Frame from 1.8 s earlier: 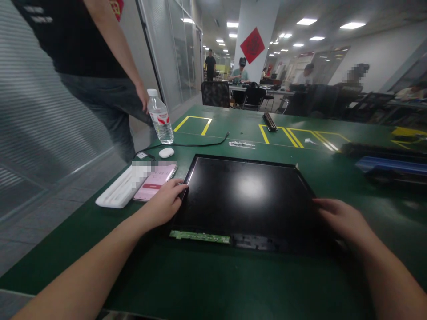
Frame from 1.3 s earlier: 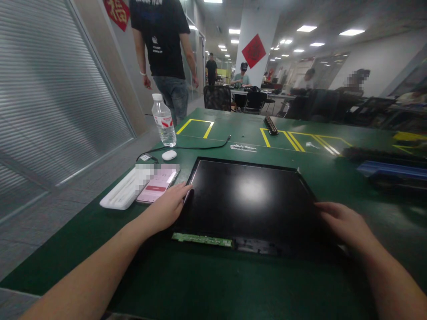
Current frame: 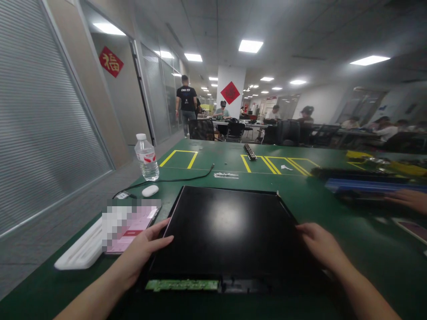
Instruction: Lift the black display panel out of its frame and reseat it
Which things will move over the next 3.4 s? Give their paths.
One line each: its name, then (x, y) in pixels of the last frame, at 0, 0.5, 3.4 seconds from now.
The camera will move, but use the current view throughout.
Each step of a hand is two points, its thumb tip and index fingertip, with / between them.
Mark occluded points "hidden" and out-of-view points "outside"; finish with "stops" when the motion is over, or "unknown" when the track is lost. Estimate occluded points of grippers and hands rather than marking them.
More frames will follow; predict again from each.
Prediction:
left hand: (179, 235)/(176, 218) (174, 232)/(175, 213) (185, 230)/(191, 214)

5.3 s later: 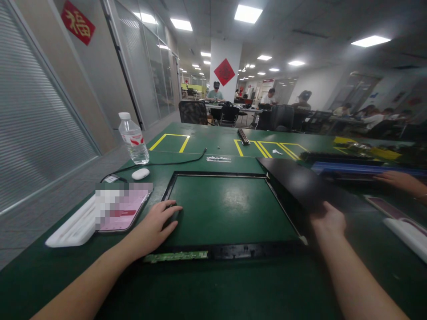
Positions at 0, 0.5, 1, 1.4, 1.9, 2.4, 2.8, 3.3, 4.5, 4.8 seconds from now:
black display panel: (304, 187) (289, 177) (251, 179) (237, 188) (216, 190) (209, 192) (213, 193) (215, 195) (220, 201) (221, 201)
left hand: (177, 221)/(183, 210) (176, 212)/(179, 203) (155, 187)/(153, 182) (161, 195)/(166, 184) (148, 197)/(156, 178) (149, 193)/(156, 175) (157, 198)/(163, 181) (162, 200)/(168, 184) (169, 209)/(169, 191) (170, 210)/(170, 191)
right hand: (320, 199)/(327, 198) (319, 197)/(324, 193) (312, 196)/(312, 191) (304, 196)/(298, 184) (289, 199)/(277, 192) (290, 197)/(283, 193) (291, 196)/(285, 193) (291, 196)/(287, 195) (290, 197)/(290, 198) (288, 200)/(287, 201)

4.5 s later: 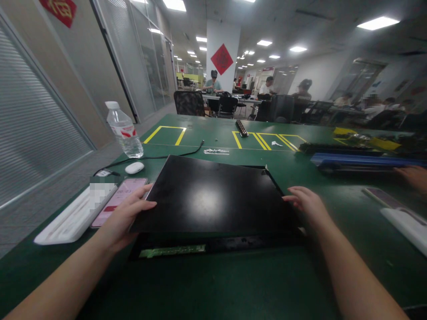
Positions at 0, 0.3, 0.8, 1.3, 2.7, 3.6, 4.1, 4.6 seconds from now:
left hand: (163, 203)/(164, 184) (164, 204)/(165, 185) (166, 207)/(166, 186) (166, 210)/(166, 186) (166, 199)/(163, 190) (166, 208)/(165, 200) (166, 209)/(165, 198) (168, 230)/(176, 204)
right hand: (289, 189)/(288, 190) (287, 191)/(286, 193) (284, 196)/(284, 196) (283, 195)/(284, 191) (285, 193)/(285, 190) (285, 195)/(284, 191) stops

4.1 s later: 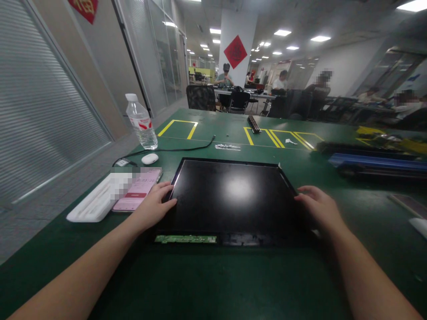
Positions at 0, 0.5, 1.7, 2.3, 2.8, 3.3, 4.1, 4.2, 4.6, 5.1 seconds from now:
left hand: (178, 199)/(177, 189) (180, 219)/(188, 195) (174, 227)/(193, 207) (168, 203)/(180, 195) (167, 203)/(184, 195) (166, 203)/(182, 196) (170, 197)/(178, 185) (173, 193)/(175, 179) (178, 193)/(173, 179) (185, 201)/(182, 183)

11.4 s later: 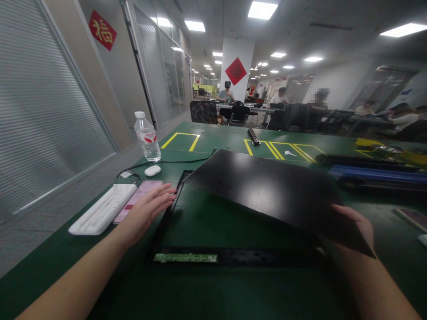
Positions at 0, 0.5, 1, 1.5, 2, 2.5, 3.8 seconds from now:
black display panel: (267, 191) (249, 203) (237, 201) (221, 192) (224, 198) (227, 201) (230, 206)
left hand: (171, 191)/(173, 185) (169, 193)/(179, 190) (170, 198)/(176, 186) (164, 193)/(167, 178) (168, 203)/(167, 186) (180, 204)/(171, 189) (186, 210)/(176, 196)
right hand: (329, 208)/(332, 205) (325, 211)/(333, 210) (306, 204)/(303, 204) (310, 201)/(299, 195) (307, 201)/(300, 195) (305, 201)/(301, 199) (304, 203)/(304, 204)

